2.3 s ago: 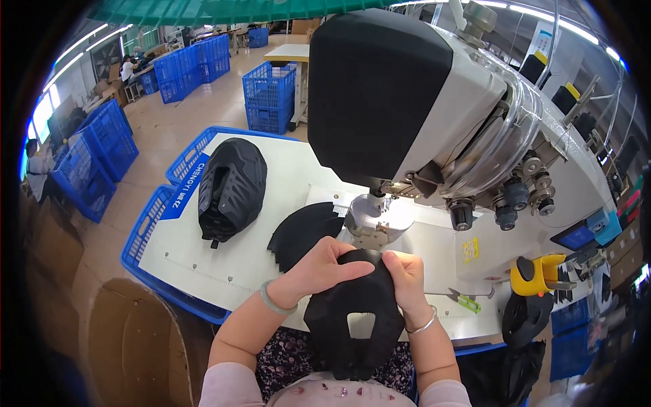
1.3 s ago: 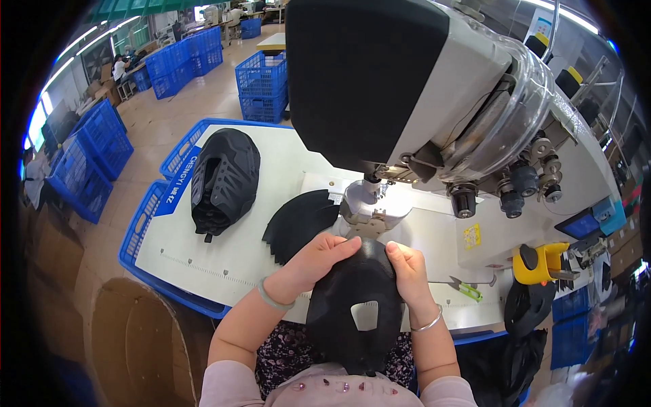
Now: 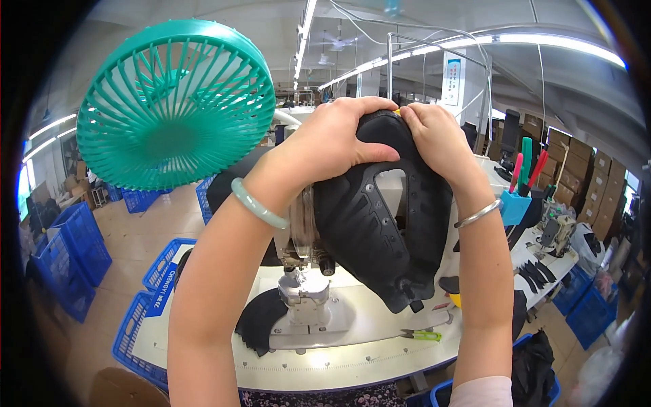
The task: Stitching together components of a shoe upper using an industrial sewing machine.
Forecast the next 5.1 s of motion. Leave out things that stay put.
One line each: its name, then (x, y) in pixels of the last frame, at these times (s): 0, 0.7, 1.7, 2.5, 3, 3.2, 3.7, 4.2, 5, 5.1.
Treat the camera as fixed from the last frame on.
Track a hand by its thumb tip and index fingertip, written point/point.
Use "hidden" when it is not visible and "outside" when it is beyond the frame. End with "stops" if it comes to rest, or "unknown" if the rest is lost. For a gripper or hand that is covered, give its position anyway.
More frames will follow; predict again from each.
black shoe upper: (384, 209) (391, 210) (348, 329) (304, 364) (301, 369) (301, 368) (300, 371) (299, 367) (196, 296) (189, 301)
left hand: (387, 158)/(389, 113) (388, 154)/(383, 114) (352, 263)/(354, 227) (321, 324)/(327, 329) (313, 338)/(317, 340) (312, 340)/(319, 341) (308, 337)/(316, 340) (300, 345)/(307, 338) (181, 264)/(178, 262) (166, 265)/(162, 260)
right hand: (402, 110)/(405, 126) (402, 106)/(404, 121) (394, 236)/(389, 214) (331, 333)/(322, 330) (328, 334)/(316, 337) (328, 336)/(319, 340) (321, 340)/(314, 341) (325, 336)/(316, 335) (430, 353)/(430, 346) (458, 344)/(464, 334)

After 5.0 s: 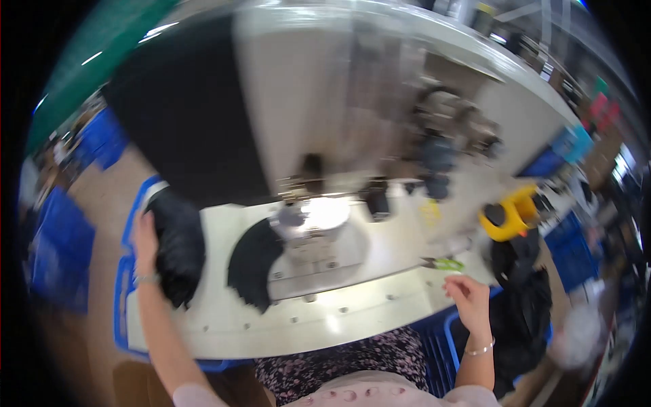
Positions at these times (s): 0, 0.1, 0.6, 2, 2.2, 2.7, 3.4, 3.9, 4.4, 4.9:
black shoe upper: (515, 256) (515, 256) (515, 256) (338, 254) (342, 252) (340, 253) (340, 252) (346, 249) (340, 250) (340, 250)
curved black strip: hidden hidden hidden (268, 305) (284, 296) (283, 291) (283, 293) (291, 296) (284, 293) (285, 295)
left hand: (156, 210)/(154, 206) (141, 216)/(136, 211) (205, 229)/(199, 206) (283, 272)/(286, 231) (308, 271)/(310, 239) (312, 262)/(316, 241) (311, 256)/(316, 240) (312, 259)/(318, 240) (297, 246)/(306, 229) (302, 259)/(313, 237)
right hand: (454, 288)/(453, 279) (481, 279)/(487, 267) (515, 270)/(527, 259) (375, 260)/(353, 247) (367, 257)/(343, 238) (367, 257)/(338, 238) (369, 252)/(338, 235) (385, 246)/(344, 233) (370, 245)/(335, 234) (367, 244)/(333, 235)

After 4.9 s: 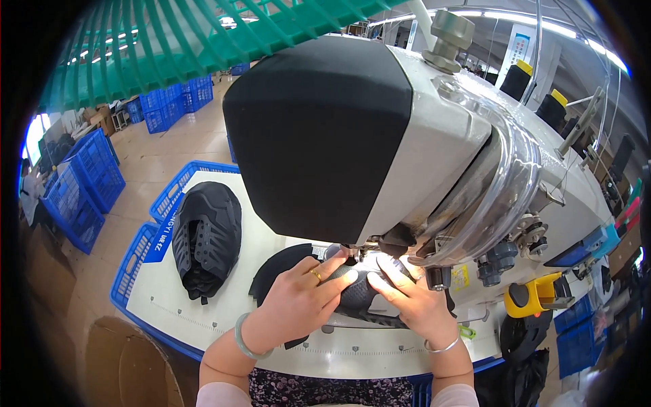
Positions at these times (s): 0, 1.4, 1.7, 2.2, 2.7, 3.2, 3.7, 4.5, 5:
black shoe upper: (371, 293) (378, 297) (380, 296) (386, 290) (385, 281) (382, 279) (380, 275) stops
curved black strip: (309, 322) (324, 309) (328, 311) (346, 309) (358, 308) (363, 291) (372, 298) (371, 299) (366, 263)
left hand: (335, 293)/(352, 277) (329, 294)/(353, 270) (333, 293)/(354, 267) (316, 298)/(348, 277) (319, 297)/(352, 275) (329, 288)/(349, 270) (338, 285)/(353, 272) (336, 291)/(357, 273) (342, 275)/(350, 261)
right hand: (396, 294)/(369, 278) (367, 306)/(370, 273) (365, 303)/(370, 270) (377, 293)/(388, 274) (378, 298)/(377, 260) (380, 296)/(373, 283) (375, 312)/(368, 295) (372, 303)/(372, 287) (379, 301)/(369, 285)

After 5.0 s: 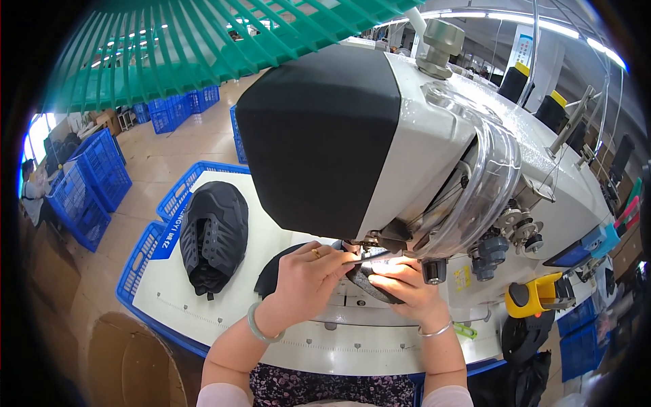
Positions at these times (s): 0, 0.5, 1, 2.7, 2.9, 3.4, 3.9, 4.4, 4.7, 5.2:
black shoe upper: (384, 271) (385, 266) (389, 266) (393, 267) (390, 269) (392, 265) (401, 268) stops
curved black strip: (368, 260) (375, 291) (373, 288) (370, 283) (371, 287) (371, 283) (368, 254) (369, 286) stops
left hand: (344, 272)/(352, 259) (341, 285)/(359, 269) (342, 281)/(356, 268) (346, 281)/(354, 273) (342, 288)/(355, 276) (339, 285)/(353, 271) (348, 269)/(352, 257) (338, 289)/(352, 273) (338, 284)/(355, 273) (342, 282)/(358, 269)
right hand: (381, 299)/(371, 282) (387, 289)/(371, 281) (383, 293)/(374, 278) (381, 301)/(364, 281) (382, 301)/(367, 282) (382, 300)/(368, 281) (357, 289)/(360, 275) (378, 308)/(371, 284) (379, 307)/(371, 285) (380, 300)/(372, 278)

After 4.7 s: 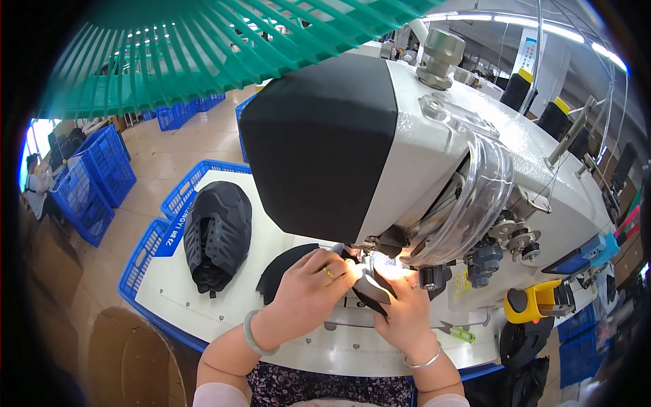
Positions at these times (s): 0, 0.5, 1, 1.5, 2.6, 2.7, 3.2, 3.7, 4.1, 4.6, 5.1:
curved black strip: (368, 287) (371, 283) (374, 269) (369, 285) (368, 280) (360, 267) (364, 285) (365, 284) (359, 256) (361, 283) (362, 280)
left hand: (338, 286)/(355, 276) (342, 284)/(358, 271) (351, 276)/(356, 266) (344, 287)/(357, 276) (343, 282)/(360, 271) (344, 272)/(351, 263) (338, 285)/(357, 272) (339, 283)/(351, 269) (345, 265)/(351, 257) (336, 284)/(353, 274) (338, 283)/(356, 270)
right hand: (379, 309)/(371, 287) (379, 302)/(372, 280) (362, 296)/(362, 282) (376, 304)/(367, 288) (365, 298)/(364, 280) (362, 296)/(362, 278) (370, 304)/(372, 298) (376, 302)/(371, 294) (360, 292)/(362, 275) (375, 301)/(366, 284) (370, 300)/(369, 284)

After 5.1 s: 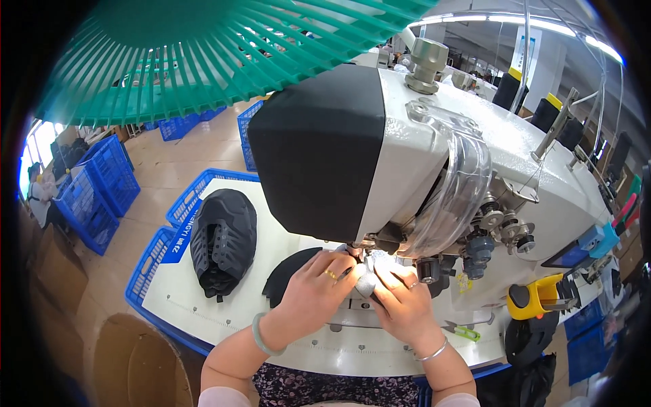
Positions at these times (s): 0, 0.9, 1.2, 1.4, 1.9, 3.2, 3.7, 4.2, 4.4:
black shoe upper: (405, 272) (412, 278) (414, 278) (403, 278) (411, 284) (409, 290) stops
curved black strip: (365, 281) (365, 278) (364, 278) (362, 274) (365, 274) (361, 269) stops
left hand: (342, 284)/(359, 270) (344, 286)/(356, 272) (341, 289)/(359, 272) (342, 289)/(357, 272) (344, 288)/(360, 274) (343, 280)/(356, 269) (345, 269)/(352, 260) stops
right hand: (373, 301)/(372, 285) (369, 301)/(370, 284) (363, 304)/(370, 285) (384, 292)/(389, 276) (378, 292)/(378, 271) (367, 291)/(374, 262) (369, 289)/(379, 268) (368, 288)/(377, 281) (368, 283)/(377, 273)

